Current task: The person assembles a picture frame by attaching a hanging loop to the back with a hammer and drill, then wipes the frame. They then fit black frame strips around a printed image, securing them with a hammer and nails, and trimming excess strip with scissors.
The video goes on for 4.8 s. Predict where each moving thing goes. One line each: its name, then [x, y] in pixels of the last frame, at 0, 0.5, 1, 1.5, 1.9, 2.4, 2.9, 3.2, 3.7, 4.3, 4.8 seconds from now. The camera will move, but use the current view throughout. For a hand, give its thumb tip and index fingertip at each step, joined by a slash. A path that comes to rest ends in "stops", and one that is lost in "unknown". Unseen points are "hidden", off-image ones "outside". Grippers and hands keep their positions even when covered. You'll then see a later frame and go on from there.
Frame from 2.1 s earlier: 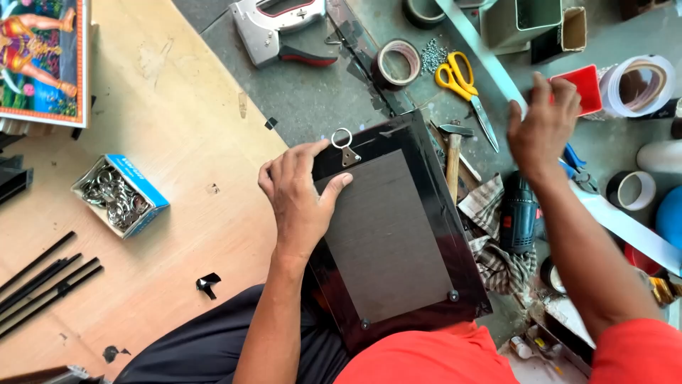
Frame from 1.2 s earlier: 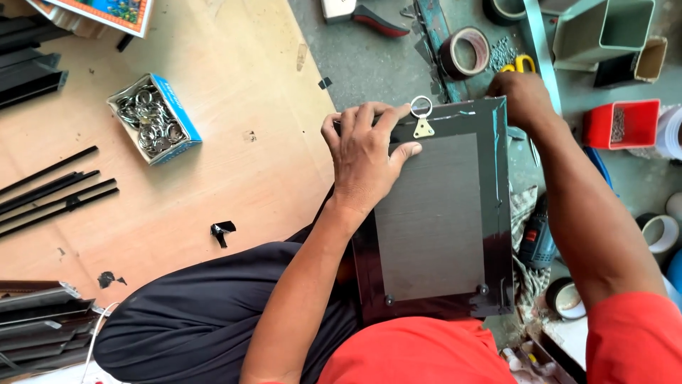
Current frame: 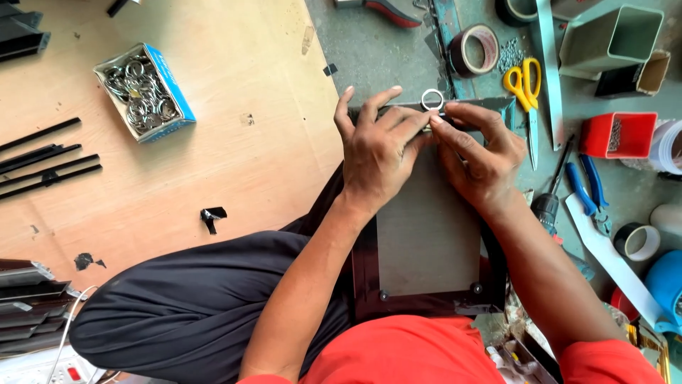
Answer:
wooden-handled hammer: hidden hidden [593, 142] [509, 148] [596, 167] [554, 142] [531, 177] [531, 177] [531, 177] hidden hidden
long metal nail: hidden hidden hidden hidden hidden hidden hidden [337, 72] [359, 66] stops
left hand: [426, 136]/[429, 119] [427, 126]/[429, 118] [428, 128]/[429, 123] [425, 129]/[427, 122] [418, 132]/[428, 128] [428, 123]/[430, 126] [370, 88]/[371, 92] [327, 67]/[326, 62] [420, 168]/[413, 107] stops
right hand: [440, 132]/[434, 119] [515, 162]/[526, 159] [565, 173]/[571, 159] [548, 176]/[537, 150] [524, 193]/[510, 165] [551, 161]/[560, 145] [511, 72]/[520, 54] [510, 66]/[520, 69] [550, 61]/[553, 60] [426, 140]/[421, 126] [421, 146]/[419, 134]

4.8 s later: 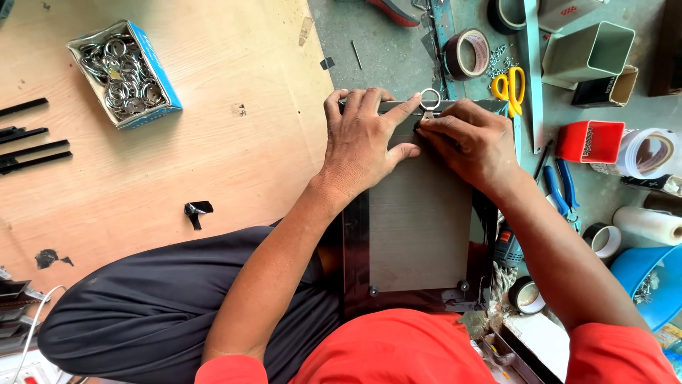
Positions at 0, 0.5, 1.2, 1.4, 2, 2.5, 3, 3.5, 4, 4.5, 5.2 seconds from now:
wooden-handled hammer: hidden [511, 160] [499, 152] [581, 127] hidden hidden hidden hidden hidden hidden hidden
cordless drill: [509, 245] [509, 245] [509, 245] [509, 245] [519, 227] [596, 197] [569, 148] [552, 132] [527, 128] [513, 125] [523, 210]
left hand: [417, 155]/[419, 98] [421, 165]/[417, 95] [422, 161]/[416, 95] [423, 157]/[419, 92] [415, 137]/[429, 101] [428, 152]/[434, 102] [429, 150]/[438, 109] [430, 149]/[438, 116] [427, 146]/[428, 86] [426, 146]/[425, 82] [383, 129]/[383, 126]
right hand: [423, 136]/[423, 123] [500, 179]/[518, 150] [501, 178]/[497, 148] [566, 169]/[564, 167] [524, 265]/[539, 221] [561, 220]/[566, 208] [558, 191]/[559, 154] [549, 174]/[558, 143] [555, 169]/[554, 136] [546, 165]/[539, 129] [520, 238]/[538, 209]

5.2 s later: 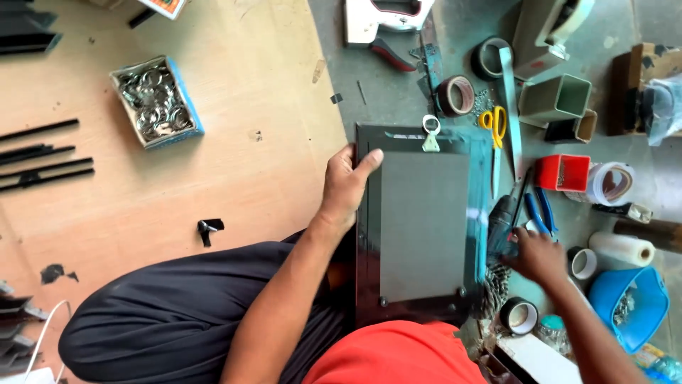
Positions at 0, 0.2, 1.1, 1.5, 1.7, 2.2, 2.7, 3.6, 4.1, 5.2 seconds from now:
dark picture frame with portrait: [423, 225] [493, 155] [623, 87] [404, 63] [377, 112] [386, 164] [373, 163] [373, 182] [389, 197] [370, 159]
cordless drill: [503, 229] [518, 229] stops
checked cloth rag: [496, 288] [496, 288] [496, 288] [496, 288] [496, 288] [467, 274] [376, 142] [436, 133] [459, 214] [352, 202]
left hand: [382, 154]/[380, 154] [454, 125]/[444, 129] [589, 108]/outside [317, 158]/[366, 124] [351, 164]/[349, 171] [304, 168]/[308, 165] [296, 136]/[297, 121] [299, 166]/[300, 150] [309, 166]/[314, 156] [288, 186]/[271, 122]
right hand: [503, 259]/[516, 231] [602, 162]/[578, 168] outside [410, 202]/[393, 139] [374, 231]/[357, 193] [471, 295]/[470, 259] [403, 127]/[402, 97] [445, 31]/[455, 42] [447, 222]/[468, 186] [362, 237]/[361, 203]

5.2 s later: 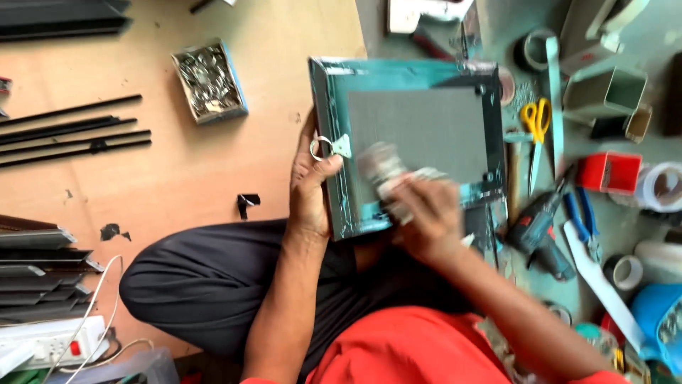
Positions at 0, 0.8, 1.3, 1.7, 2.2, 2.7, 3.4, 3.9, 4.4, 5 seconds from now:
dark picture frame with portrait: [413, 144] [402, 155] [408, 136] [382, 72] [503, 59] [412, 50] [472, 21] [641, 122] outside outside
checked cloth rag: [394, 181] [491, 191] [465, 177] [511, 199] outside [478, 130] [515, 213] [493, 212] [443, 209] [443, 209]
left hand: [339, 162]/[326, 107] [318, 165]/[292, 116] [346, 148]/[304, 92] [272, 99]/[257, 38] [337, 25]/outside [314, 30]/[304, 1] [290, 8]/outside outside outside outside
right hand: [398, 221]/[400, 188] [486, 133]/[485, 115] [446, 198]/[450, 175] [501, 117]/[523, 98] [327, 41]/outside [479, 50]/[504, 8] [520, 177]/[530, 172] outside [474, 139]/[465, 128] [310, 76]/[308, 66]

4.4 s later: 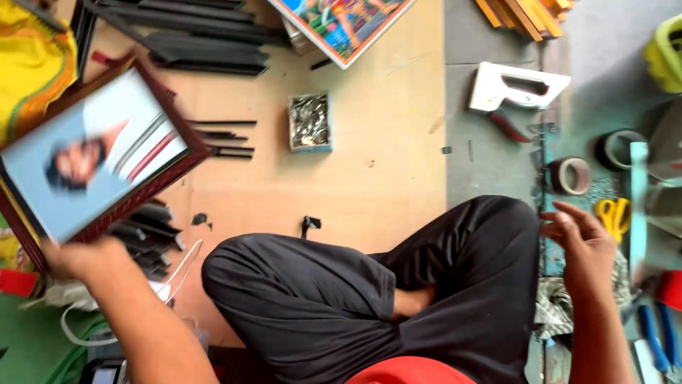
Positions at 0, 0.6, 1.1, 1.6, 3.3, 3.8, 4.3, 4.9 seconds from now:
dark picture frame with portrait: [94, 158] [58, 288] [38, 296] [8, 308] hidden hidden hidden hidden
colourful printed deity picture: [341, 21] [341, 21] [373, 15] [382, 11] [388, 155] [388, 155] [388, 155] [383, 153]
long black frame strip: hidden hidden hidden hidden [466, 158] [449, 175] [519, 172] [622, 139]
left hand: [31, 229]/[41, 214] [0, 383]/outside unknown
right hand: [559, 218]/[552, 206] [419, 119]/[419, 111] [390, 25]/[391, 39] [423, 45]/[424, 45] [492, 176]/[494, 152] [502, 175]/[487, 162] [444, 183]/[444, 167] [514, 133]/[501, 117]

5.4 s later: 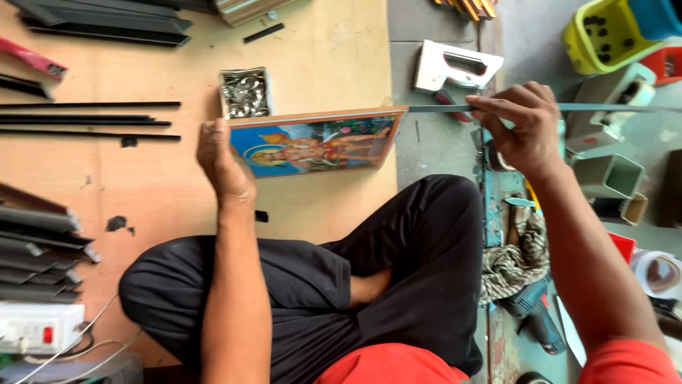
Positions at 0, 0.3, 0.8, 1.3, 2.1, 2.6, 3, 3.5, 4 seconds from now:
colourful printed deity picture: [314, 144] [318, 142] [319, 145] [303, 152] [320, 149] [315, 140] [309, 146] [301, 147] [309, 140]
long black frame strip: [565, 107] [569, 101] [515, 101] [404, 124] [475, 122] [505, 116] [481, 132] [486, 123] [506, 113]
left hand: [221, 121]/[231, 129] [225, 122]/[229, 133] [223, 127]/[226, 130] [237, 127]/[238, 130] [228, 130]/[238, 131] [225, 125]/[228, 115] [349, 141]/[331, 111] [389, 140]/[411, 127] [412, 129]/[415, 123]
right hand: [474, 114]/[471, 102] [470, 114]/[467, 100] [425, 116]/[419, 107] [282, 140]/[277, 129] [394, 128]/[379, 119] [405, 121]/[384, 112] [406, 139]/[383, 132] [508, 231]/[565, 143] [528, 220]/[536, 218]

